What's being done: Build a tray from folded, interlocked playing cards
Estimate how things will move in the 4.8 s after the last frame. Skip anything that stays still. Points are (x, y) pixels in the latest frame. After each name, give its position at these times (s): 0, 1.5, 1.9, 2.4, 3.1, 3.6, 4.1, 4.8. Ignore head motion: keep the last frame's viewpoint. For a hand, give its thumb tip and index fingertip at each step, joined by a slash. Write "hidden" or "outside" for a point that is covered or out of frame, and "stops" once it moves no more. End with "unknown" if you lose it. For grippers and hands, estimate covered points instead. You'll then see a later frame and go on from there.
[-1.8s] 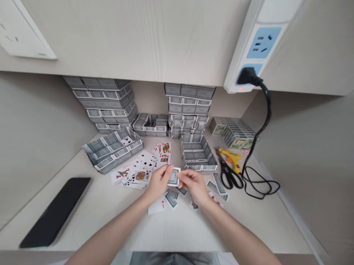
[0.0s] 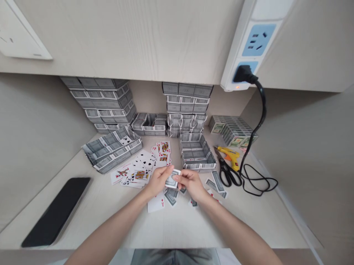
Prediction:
folded gray-backed playing card: (173, 179) (177, 176) (179, 173) (180, 172) (174, 177) (173, 178) (180, 175) (176, 172)
left hand: (174, 168)/(173, 179) (175, 172)/(174, 183) (176, 173)/(173, 187) (178, 173)/(174, 188) (175, 169)/(174, 180) (173, 167)/(171, 182) (162, 159)/(162, 157) (160, 169)/(166, 154)
right hand: (175, 177)/(179, 184) (178, 171)/(182, 181) (181, 170)/(184, 179) (181, 169)/(185, 179) (177, 172)/(181, 183) (175, 173)/(179, 185) (182, 173)/(184, 182) (178, 175)/(181, 161)

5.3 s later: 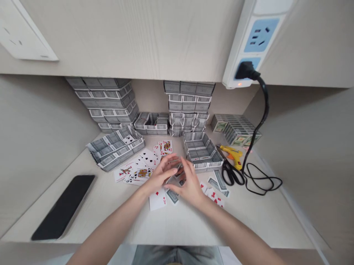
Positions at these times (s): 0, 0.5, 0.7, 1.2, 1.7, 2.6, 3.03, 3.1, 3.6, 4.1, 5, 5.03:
gray-backed playing card with black pips: (177, 172) (183, 171) (184, 168) (176, 165) (173, 169) (174, 172) (174, 172) (174, 172) (174, 172) (174, 173) (173, 176) (173, 176)
left hand: (176, 170)/(177, 155) (175, 173)/(179, 159) (179, 182)/(180, 159) (177, 173)/(175, 159) (174, 168)/(176, 164) (174, 168)/(175, 171) (174, 167)/(171, 174) (175, 167)/(171, 173) (175, 168)/(171, 174) (176, 169)/(170, 175) (175, 166)/(173, 175) (175, 166)/(173, 175)
right hand: (167, 187)/(180, 157) (174, 179)/(178, 162) (177, 174)/(180, 162) (178, 171)/(180, 161) (178, 170)/(177, 171) (176, 173)/(175, 174) (177, 172)/(176, 174) (177, 172)/(176, 174) (177, 172)/(176, 174) (177, 172)/(176, 176) stops

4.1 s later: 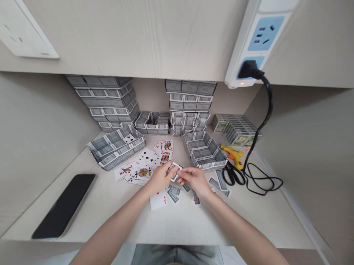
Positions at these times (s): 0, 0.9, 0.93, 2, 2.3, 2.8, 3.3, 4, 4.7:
gray-backed playing card with black pips: (175, 172) (174, 176) (174, 176) (175, 174) (175, 174) (175, 174) (175, 173) (179, 165) (179, 166)
right hand: (178, 172)/(177, 175) (178, 174)/(178, 178) (178, 173)/(178, 178) (178, 172)/(179, 175) (179, 173)/(179, 176) (178, 173)/(179, 177) (179, 171)/(181, 175) (183, 167)/(185, 171) (183, 167)/(184, 171)

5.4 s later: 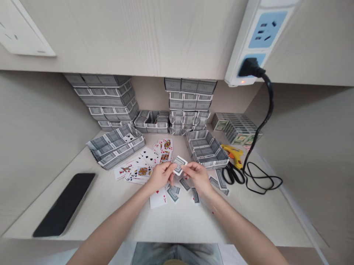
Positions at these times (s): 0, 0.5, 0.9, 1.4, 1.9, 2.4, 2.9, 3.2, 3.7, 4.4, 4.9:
gray-backed playing card with black pips: (179, 165) (179, 164) (177, 169) (178, 167) (179, 170) (179, 171) (178, 172) (179, 171) (178, 172) (179, 174) (180, 178)
left hand: (177, 165)/(173, 176) (176, 162)/(175, 167) (175, 165)/(176, 162) (176, 166)/(174, 168) (177, 169)/(173, 173) (177, 168)/(172, 174) (177, 168)/(172, 173) (178, 168)/(172, 172) (177, 170)/(172, 175) (177, 170)/(171, 175) (179, 172)/(173, 177)
right hand: (182, 167)/(185, 170) (181, 166)/(182, 171) (180, 168)/(180, 164) (183, 167)/(182, 163) (181, 169)/(181, 168) (182, 169)/(181, 169) (181, 169)/(181, 171) (182, 167)/(181, 168) (181, 169)/(180, 169) (181, 170)/(180, 173) (183, 169)/(185, 175)

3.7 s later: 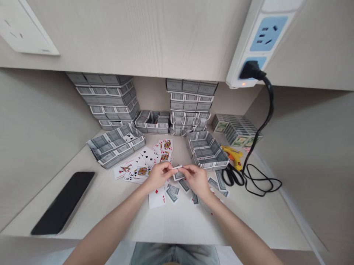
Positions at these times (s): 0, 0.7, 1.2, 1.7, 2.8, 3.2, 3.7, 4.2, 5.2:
gray-backed red face card: (164, 157) (164, 157) (164, 157) (164, 157) (166, 156) (165, 153) (182, 162) (179, 160) (184, 163)
left hand: (177, 170)/(172, 175) (177, 171)/(171, 175) (178, 173)/(173, 177) (176, 167)/(170, 174) (168, 165)/(167, 152) (168, 162)/(165, 148) (178, 174)/(178, 155) (176, 171)/(178, 171) (182, 177)/(179, 159)
right hand: (181, 169)/(180, 170) (180, 171)/(179, 174) (183, 170)/(184, 175) (179, 169)/(181, 179) (183, 165)/(187, 158) (183, 167)/(183, 158) (178, 174)/(184, 153) (180, 172)/(179, 160) (179, 170)/(180, 162)

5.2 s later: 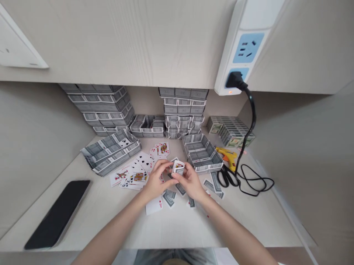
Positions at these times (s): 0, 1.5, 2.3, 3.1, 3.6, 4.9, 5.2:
gray-backed red face card: (178, 168) (174, 175) (174, 176) (175, 176) (173, 177) (171, 172) (171, 173)
left hand: (177, 181)/(174, 164) (172, 173)/(173, 173) (172, 175)/(172, 175) (173, 176)/(173, 176) (172, 175)/(171, 177) (171, 173)/(165, 179) (173, 174)/(166, 178)
right hand: (174, 175)/(176, 166) (176, 172)/(179, 179) (175, 172)/(180, 179) (179, 168)/(180, 184) (177, 173)/(177, 191) (171, 177)/(174, 183) (171, 176)/(173, 181)

